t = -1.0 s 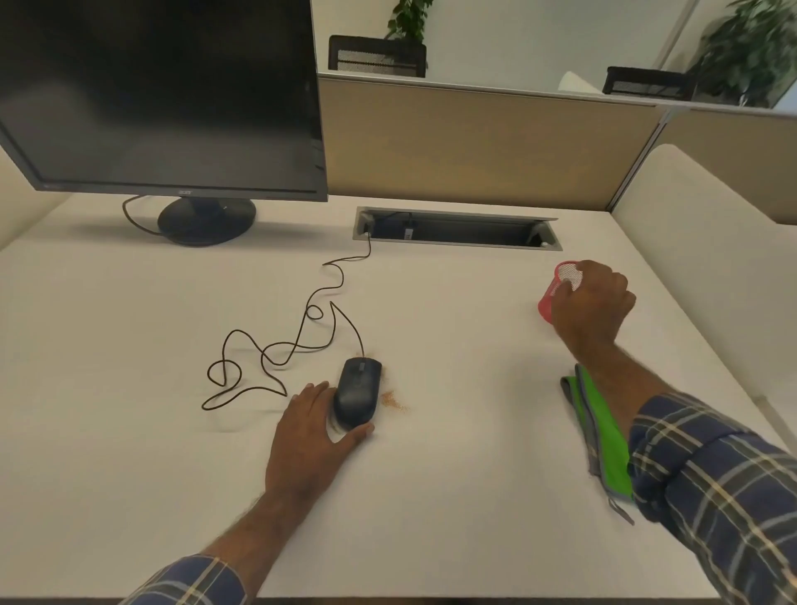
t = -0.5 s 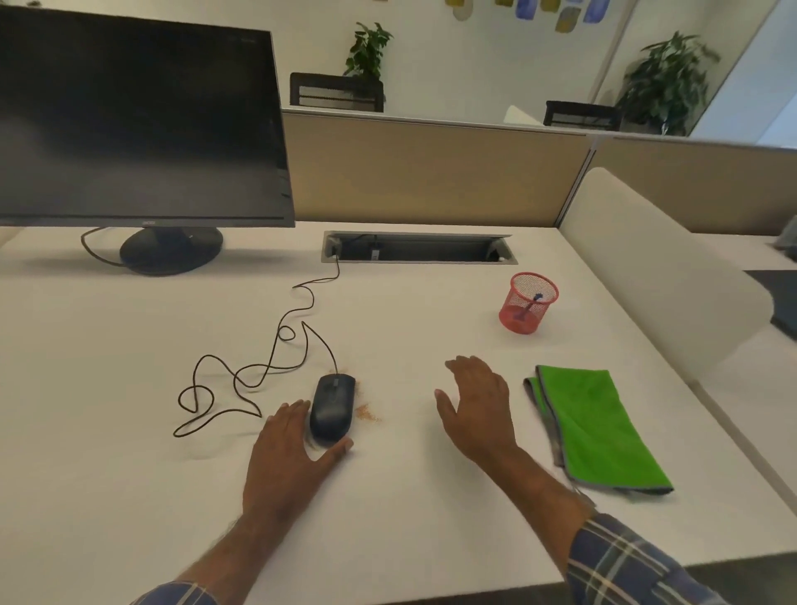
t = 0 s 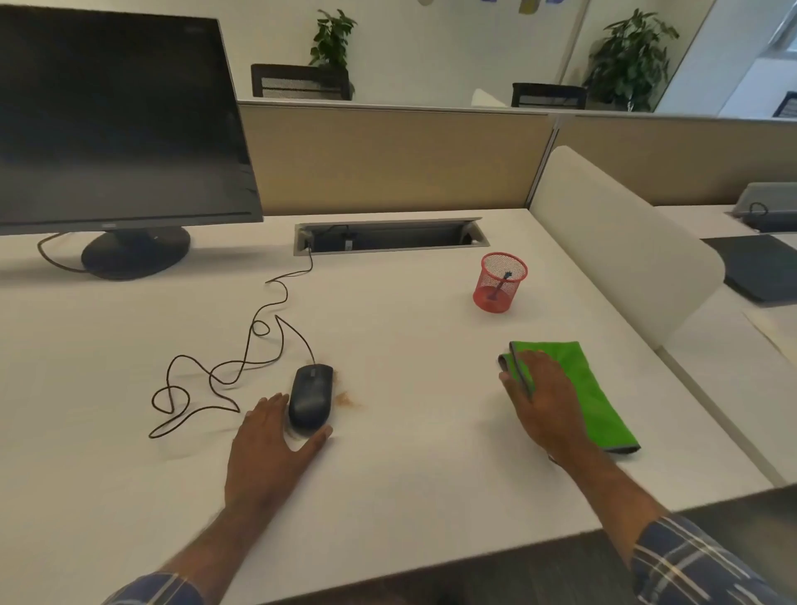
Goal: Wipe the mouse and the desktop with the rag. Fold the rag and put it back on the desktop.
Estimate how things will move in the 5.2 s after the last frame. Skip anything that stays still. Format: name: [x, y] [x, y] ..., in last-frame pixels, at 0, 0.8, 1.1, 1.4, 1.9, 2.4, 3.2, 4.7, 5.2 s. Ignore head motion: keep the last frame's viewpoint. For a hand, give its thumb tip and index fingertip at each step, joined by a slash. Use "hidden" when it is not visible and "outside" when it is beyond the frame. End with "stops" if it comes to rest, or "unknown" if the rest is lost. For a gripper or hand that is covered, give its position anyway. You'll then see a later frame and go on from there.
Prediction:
black wired mouse: [310, 398] [312, 393] [313, 389] [304, 374] [222, 359] [211, 365] [306, 396] [305, 404] [305, 404]
green rag with gray trim: [573, 394] [507, 397] [499, 391] [483, 372] [392, 339] [300, 398] [343, 569] [340, 526] [350, 482]
left hand: [325, 427]/[284, 395] [333, 401]/[289, 378] [339, 397]/[295, 397] [327, 385]/[297, 394] [240, 368]/[215, 383] [229, 373]/[201, 388] [322, 406]/[289, 410] [322, 449]/[320, 439] [345, 419]/[330, 427]
right hand: [506, 379]/[521, 360] [463, 400]/[478, 366] [456, 398]/[474, 362] [442, 375]/[476, 347] [367, 352]/[378, 318] [287, 448]/[272, 392] outside/[293, 582] [381, 493]/[368, 492] [376, 470]/[384, 411]

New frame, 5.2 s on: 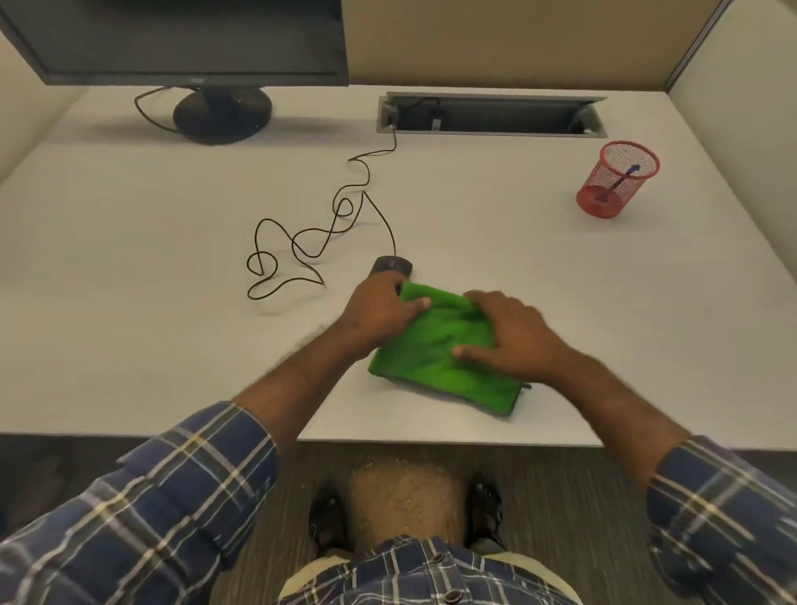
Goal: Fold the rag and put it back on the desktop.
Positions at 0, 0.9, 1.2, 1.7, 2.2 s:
green rag with gray trim: [448, 349] [476, 323] [593, 227] [651, 270] [651, 287]
left hand: [429, 301]/[412, 306] [461, 271]/[471, 251] [516, 163]/[466, 179] [623, 253]/[601, 238] [627, 278]/[606, 252]
right hand: [455, 353]/[466, 301] [471, 305]/[465, 285] [609, 194]/[602, 174] [677, 253]/[673, 232] [672, 273]/[682, 251]

